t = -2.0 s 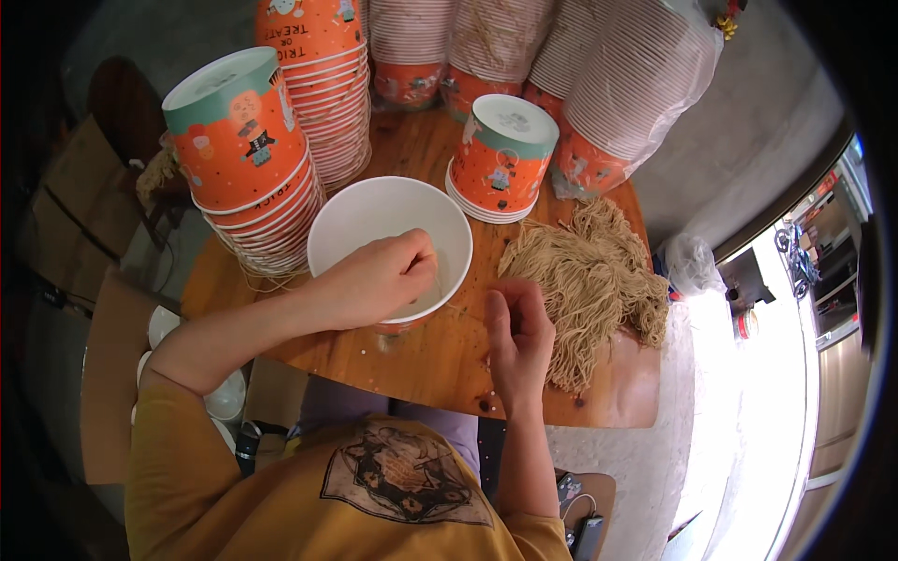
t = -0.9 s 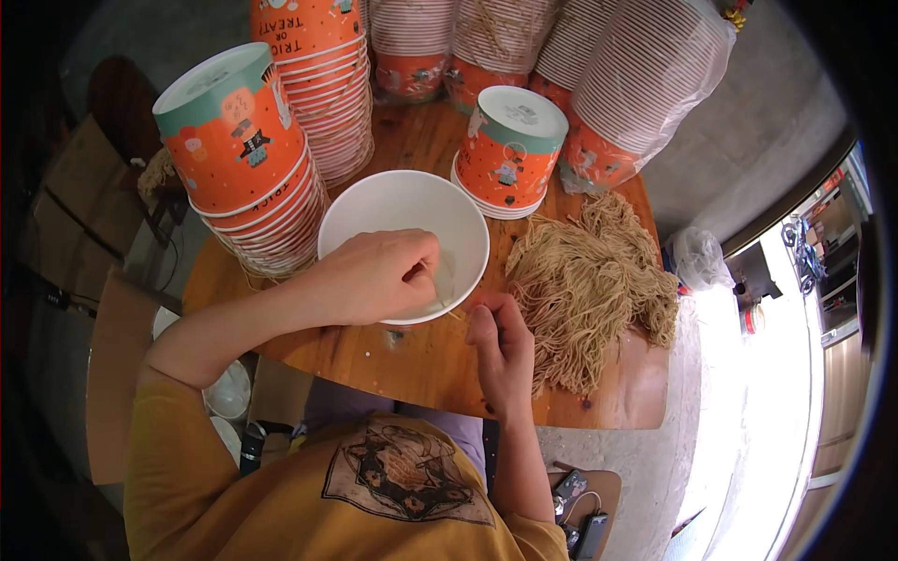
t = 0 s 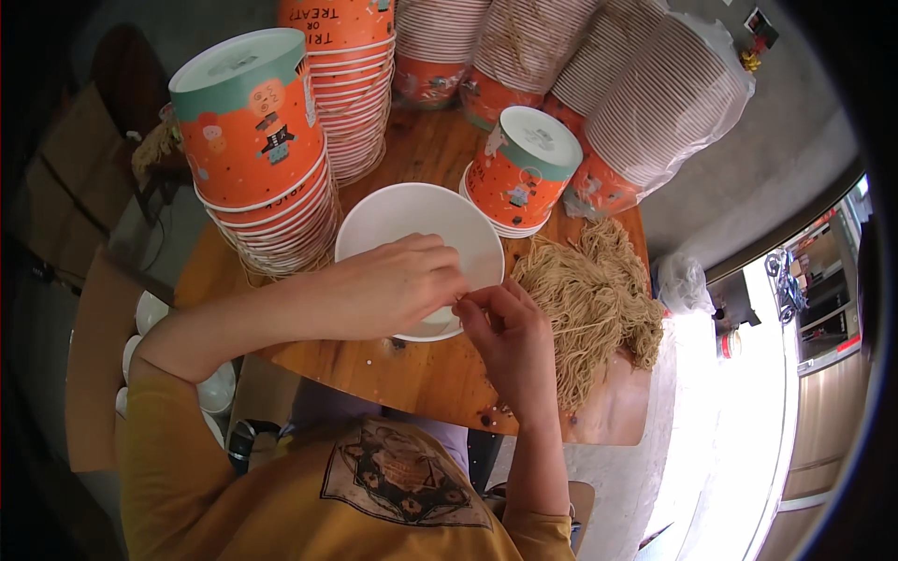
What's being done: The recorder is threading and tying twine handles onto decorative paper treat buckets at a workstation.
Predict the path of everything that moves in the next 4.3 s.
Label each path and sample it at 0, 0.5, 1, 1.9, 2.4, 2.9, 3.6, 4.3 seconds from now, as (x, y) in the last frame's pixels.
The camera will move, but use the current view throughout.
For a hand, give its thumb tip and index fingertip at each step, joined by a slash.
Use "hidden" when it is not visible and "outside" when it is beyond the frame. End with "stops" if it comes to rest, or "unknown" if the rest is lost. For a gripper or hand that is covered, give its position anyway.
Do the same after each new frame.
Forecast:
strand of tan twine: (457, 302) (453, 303) (454, 314) (499, 293) (505, 296) (495, 307) (485, 313) (480, 314)
left hand: (438, 308)/(462, 292) (414, 253)/(404, 249) (474, 276)/(479, 293) (487, 314)/(479, 319) (495, 308)/(484, 319) (477, 315)/(487, 307) (474, 319)/(498, 293) (469, 320)/(472, 304)
right hand: (465, 311)/(472, 309) (470, 315)/(474, 317) (477, 318)/(486, 309) (511, 270)/(514, 270) (490, 328)/(502, 326) (527, 317)/(517, 313) (492, 321)/(504, 317) (487, 323)/(499, 318)

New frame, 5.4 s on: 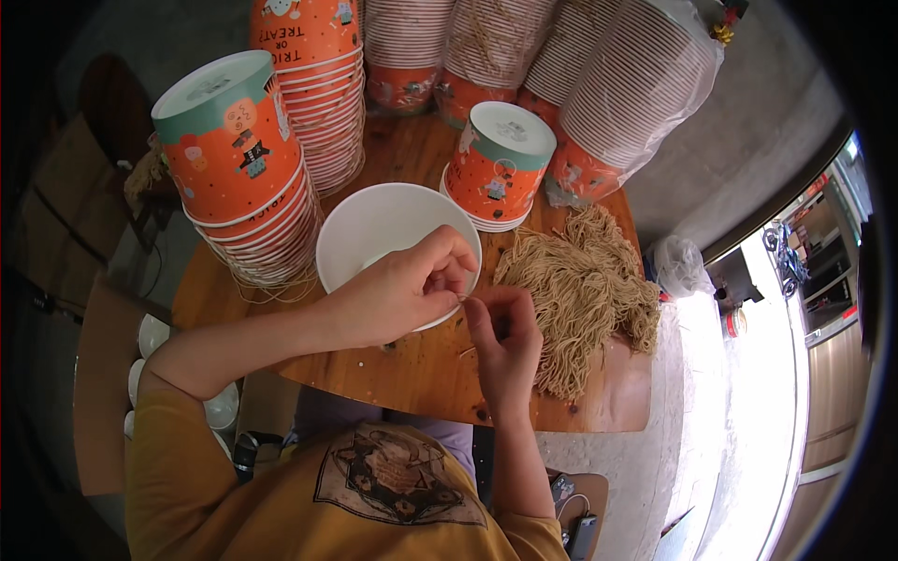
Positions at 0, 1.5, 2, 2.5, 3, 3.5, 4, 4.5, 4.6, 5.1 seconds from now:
orange paper treat bucket with white inside: (398, 254) (398, 254) (398, 254) (398, 254) (398, 254) (413, 252) (421, 254) (435, 261) stops
strand of tan twine: (463, 297) (473, 307) (462, 312) (468, 317) (465, 313) (462, 320) (477, 314) (435, 272) (438, 270) (445, 262)
left hand: (453, 300)/(462, 269) (460, 314)/(472, 280) (440, 300)/(441, 294) (450, 311)/(448, 301) (451, 310)/(449, 301) (445, 303)/(447, 292) (416, 329)/(424, 315) (420, 297)/(415, 291) (428, 289)/(421, 283) (425, 319)/(415, 311)
right hand: (469, 305)/(480, 299) (487, 309)/(480, 308) (476, 318)/(470, 318) (483, 321)/(475, 318) (470, 324)/(483, 322) (462, 340)/(476, 343) (517, 322)/(521, 320) (453, 257)/(461, 260) (453, 256)/(461, 260) (464, 227)/(475, 238)

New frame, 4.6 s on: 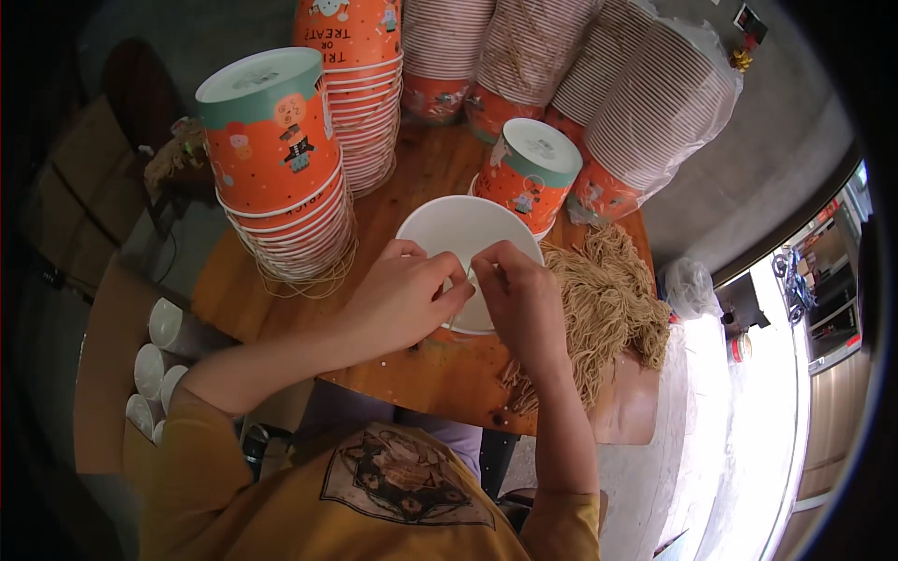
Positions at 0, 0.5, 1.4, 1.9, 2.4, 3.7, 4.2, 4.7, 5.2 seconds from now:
orange paper treat bucket with white inside: (469, 266) (468, 266) (484, 274) (495, 272) (444, 269) (449, 272) (452, 272) (449, 267) (437, 264)
strand of tan twine: (469, 276) (474, 269) (465, 279) (485, 246) (504, 241) (521, 279) (523, 273) (525, 267) (515, 257)
left hand: (458, 294)/(450, 288) (454, 322)/(445, 314) (438, 340)/(466, 330) (413, 297)/(431, 290) (411, 212)/(425, 210) (447, 390)/(445, 373) (450, 325)/(453, 307) (452, 329)/(449, 317) (457, 325)/(453, 313)
right hand: (484, 264)/(491, 268) (495, 238)/(504, 248) (483, 256)/(486, 260) (525, 225)/(515, 229) (615, 283)/(604, 277) (460, 401)/(460, 384) (485, 371)/(489, 373) (454, 363)/(461, 356) (480, 343)/(490, 344)

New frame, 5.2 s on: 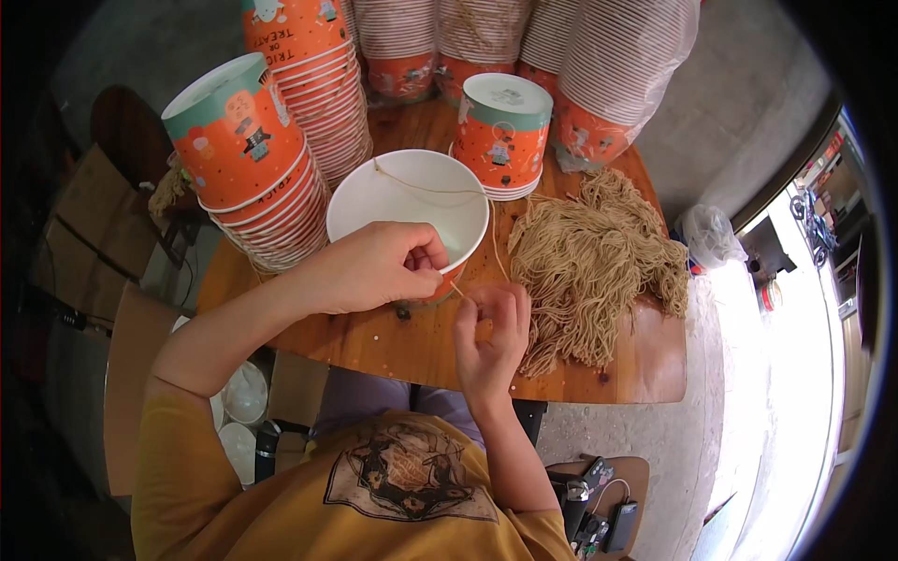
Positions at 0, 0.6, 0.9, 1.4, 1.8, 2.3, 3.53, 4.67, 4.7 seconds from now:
strand of tan twine: (490, 205) (488, 205) (487, 205) (487, 203) (473, 196) (441, 175) (417, 187) (426, 193) (425, 193)
left hand: (436, 282)/(433, 272) (436, 280)/(434, 270) (432, 283)/(435, 265) (437, 280)/(441, 257) (443, 265)/(441, 274) (454, 234)/(446, 233) (493, 262)/(499, 260) (507, 268)/(500, 273) (508, 267)/(501, 273)
right hand: (469, 302)/(477, 300) (458, 301)/(472, 300) (456, 296)/(471, 297) (453, 283)/(465, 288) (450, 279)/(462, 284) (472, 258)/(483, 248) (506, 247)/(506, 232) (503, 283)/(513, 284) (498, 285)/(509, 286)

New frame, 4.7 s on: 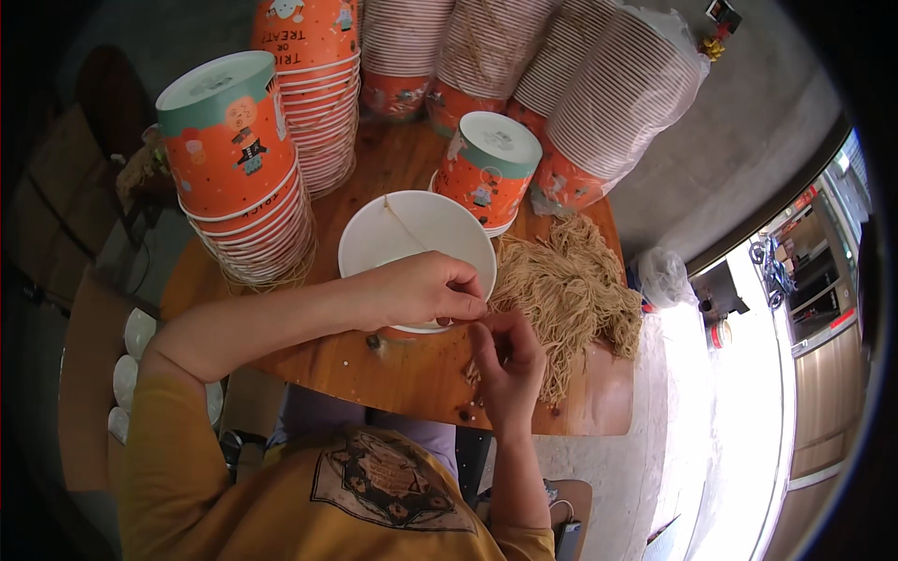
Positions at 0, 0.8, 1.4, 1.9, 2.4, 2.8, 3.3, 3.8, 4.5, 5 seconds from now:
strand of tan twine: (411, 231) (414, 239) (396, 241) (398, 246) (401, 243) (403, 242) (403, 242) (399, 241) (388, 242) (388, 247)
left hand: (483, 313)/(474, 317) (475, 333)/(468, 327) (469, 322)/(470, 317) (473, 323)/(479, 317) (484, 325)/(477, 319) (485, 326)/(476, 321) (486, 324)/(477, 323) (481, 313)/(477, 316) (468, 315)/(474, 307) (456, 318)/(484, 296)
right hand: (471, 327)/(480, 329) (494, 305)/(500, 307) (489, 329)/(492, 327) (487, 326)/(493, 327) (503, 323)/(503, 325) (482, 333)/(488, 337) (475, 334)/(479, 343) (466, 329)/(468, 331) (515, 324)/(495, 321) (473, 322)/(483, 320)

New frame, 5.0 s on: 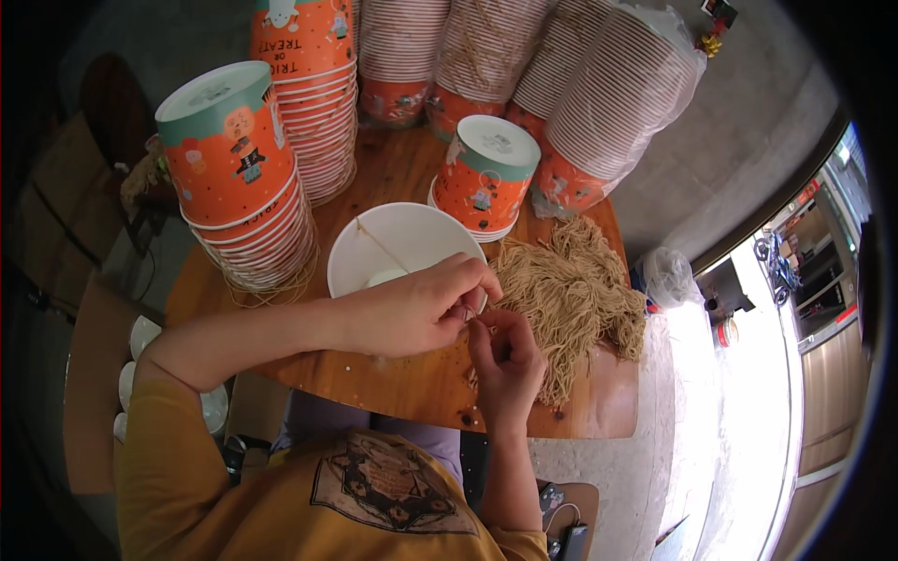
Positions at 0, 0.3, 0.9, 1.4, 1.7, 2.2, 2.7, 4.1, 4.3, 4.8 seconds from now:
strand of tan twine: (390, 252) (392, 254) (391, 256) (401, 255) (401, 253) (408, 257) (415, 255) (396, 262) stops
left hand: (458, 323)/(486, 300) (454, 324)/(472, 307) (453, 325)/(452, 312) (467, 327)/(473, 298) (473, 326)/(482, 294) (467, 331)/(480, 304) (458, 325)/(457, 313) (472, 342)/(467, 332) (472, 344)/(468, 331) (462, 330)/(454, 321)
right hand: (476, 327)/(485, 325) (474, 331)/(484, 331) (464, 339)/(474, 337) (480, 330)/(482, 333) (483, 332)/(495, 330) (476, 335)/(485, 329) (477, 335)/(484, 329) (490, 346)/(496, 344) (489, 345)/(491, 341) (489, 340)/(487, 336)

